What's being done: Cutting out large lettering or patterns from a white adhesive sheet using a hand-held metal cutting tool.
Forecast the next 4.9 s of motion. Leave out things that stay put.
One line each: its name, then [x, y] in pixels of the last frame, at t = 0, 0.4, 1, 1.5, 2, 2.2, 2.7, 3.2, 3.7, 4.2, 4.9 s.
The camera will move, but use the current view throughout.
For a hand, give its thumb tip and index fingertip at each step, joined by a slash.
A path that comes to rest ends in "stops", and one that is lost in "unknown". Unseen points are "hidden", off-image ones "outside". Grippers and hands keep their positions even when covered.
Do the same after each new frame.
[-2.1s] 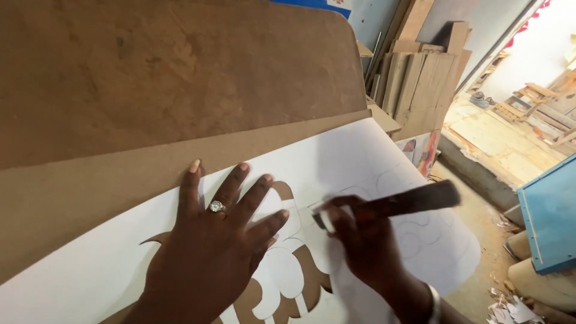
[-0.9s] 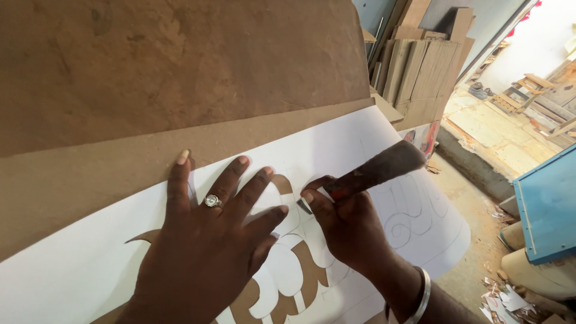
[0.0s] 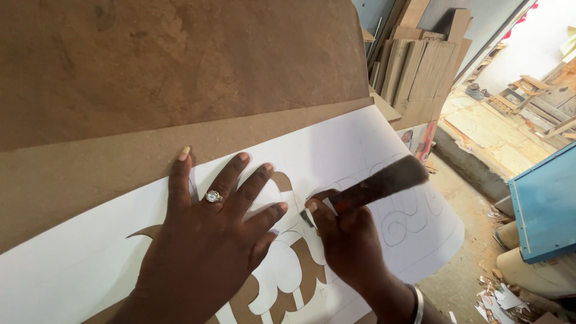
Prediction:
long flat metal cutting blade: [367, 190] [370, 204] [371, 215] [372, 227] [371, 235] [368, 235] [362, 238] [358, 240] [356, 237] [368, 238] [395, 230]
left hand: [273, 236]/[278, 204] [274, 239]/[281, 203] [276, 237]/[279, 202] [278, 234]/[277, 202] [271, 233]/[274, 199] [267, 233]/[272, 198] [268, 233]/[269, 200] [267, 235]/[271, 197] [269, 236]/[272, 198] [281, 250]/[278, 191] [287, 258]/[269, 229]
right hand: [313, 205]/[310, 208] [315, 210]/[310, 215] [320, 212]/[311, 219] [322, 215]/[311, 221] [324, 216]/[309, 220] [323, 216]/[307, 220] [319, 217]/[300, 225] [316, 219]/[296, 229] [312, 216]/[294, 228] [323, 224]/[308, 228] [345, 219]/[331, 220]

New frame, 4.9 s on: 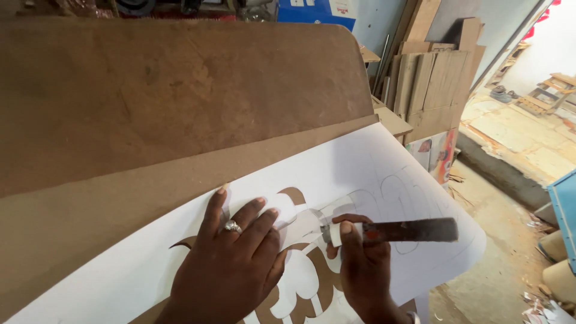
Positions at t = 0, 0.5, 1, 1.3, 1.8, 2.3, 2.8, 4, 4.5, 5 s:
long flat metal cutting blade: [390, 231] [385, 252] [391, 251] [391, 250] [392, 245] [386, 251] [366, 225] [389, 234] [400, 255] [407, 273]
large white stencil sheet: [281, 257] [281, 257] [281, 257] [281, 257] [281, 257] [281, 257] [281, 257] [281, 257] [275, 276] [222, 281]
small white paper cutout: [298, 229] [296, 223] [310, 227] [308, 220] hidden hidden hidden hidden hidden hidden
left hand: [286, 256]/[271, 233] [281, 255]/[276, 245] [309, 262]/[301, 255] [315, 260]/[308, 235] unknown
right hand: [343, 223]/[333, 225] [336, 239]/[328, 235] [346, 238]/[334, 235] [349, 238]/[338, 235] [360, 235]/[347, 234] [339, 239]/[330, 235] [312, 217]/[310, 215] [337, 226]/[332, 222] [351, 245]/[345, 238] [363, 257]/[362, 252]

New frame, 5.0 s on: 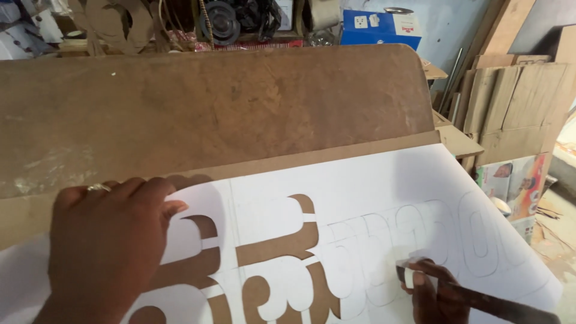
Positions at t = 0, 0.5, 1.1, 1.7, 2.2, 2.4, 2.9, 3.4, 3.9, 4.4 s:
long flat metal cutting blade: [468, 297] [431, 307] [445, 299] [455, 295] [449, 308] [428, 291] [375, 248] [321, 204] [307, 211] [310, 200]
large white stencil sheet: [275, 263] [253, 263] [260, 260] [260, 260] [256, 251] [233, 236] [182, 205] [147, 235] stops
left hand: [176, 210]/[156, 204] [221, 235]/[213, 199] [297, 272]/[287, 218] [297, 272]/[286, 216] [286, 264]/[284, 206] [260, 249]/[264, 191] [217, 239]/[244, 179] [219, 245]/[240, 176] [220, 248]/[237, 173] [217, 248]/[235, 171]
right hand: [416, 272]/[415, 267] [382, 280]/[378, 267] [385, 274]/[387, 266] [394, 272]/[393, 267] [427, 273]/[418, 252] [411, 276]/[402, 257] [357, 259]/[351, 248] [276, 239]/[272, 230] [265, 242]/[261, 236] [284, 241]/[281, 237]

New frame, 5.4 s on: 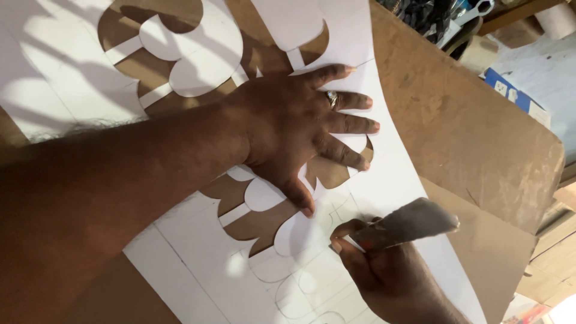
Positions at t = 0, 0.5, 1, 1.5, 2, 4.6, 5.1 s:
long flat metal cutting blade: [393, 230] [422, 322] [414, 316] [397, 298] [429, 310] hidden hidden
large white stencil sheet: [256, 160] [256, 160] [256, 160] [256, 160] [256, 160] [311, 173] [321, 216]
left hand: [304, 219]/[367, 165] [304, 217]/[368, 163] [305, 219]/[369, 163] [305, 217]/[371, 163] [305, 219]/[371, 164] [354, 215]/[402, 158] [365, 227]/[389, 172]
right hand: [338, 244]/[336, 239] [354, 294]/[355, 286] [345, 288]/[347, 283] [342, 292]/[342, 287] [358, 287]/[356, 281] unknown

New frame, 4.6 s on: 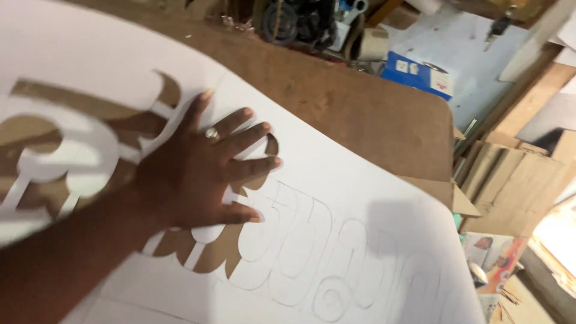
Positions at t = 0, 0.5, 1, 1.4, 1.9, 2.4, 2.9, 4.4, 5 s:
long flat metal cutting blade: hidden hidden [524, 296] [356, 199] [352, 202] [338, 184] [346, 194] [348, 196] [331, 191]
large white stencil sheet: [212, 202] [238, 232] [239, 230] [232, 231] stops
left hand: [256, 225]/[281, 160] [273, 230]/[277, 176] [273, 234]/[276, 176] [271, 236]/[273, 176] [269, 233]/[271, 175] [268, 232]/[269, 173] [267, 232]/[268, 173] [262, 234]/[264, 176] [263, 233]/[264, 175]

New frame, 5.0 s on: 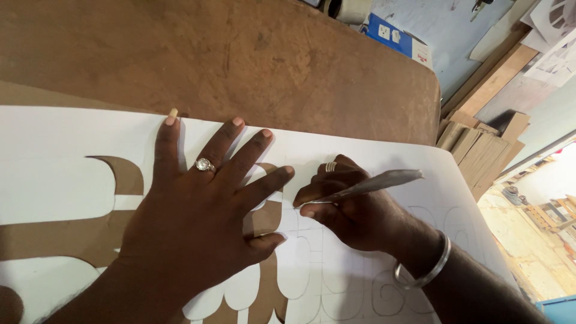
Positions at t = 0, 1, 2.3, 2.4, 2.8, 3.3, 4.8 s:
long flat metal cutting blade: [360, 187] [342, 185] [372, 181] [374, 181] [381, 184] [383, 190] [376, 226]
right hand: [301, 216]/[303, 206] [303, 214]/[303, 207] [319, 209]/[319, 206] [321, 209]/[320, 206] [324, 210]/[323, 210] [324, 211]/[323, 217] [325, 239]/[323, 248]

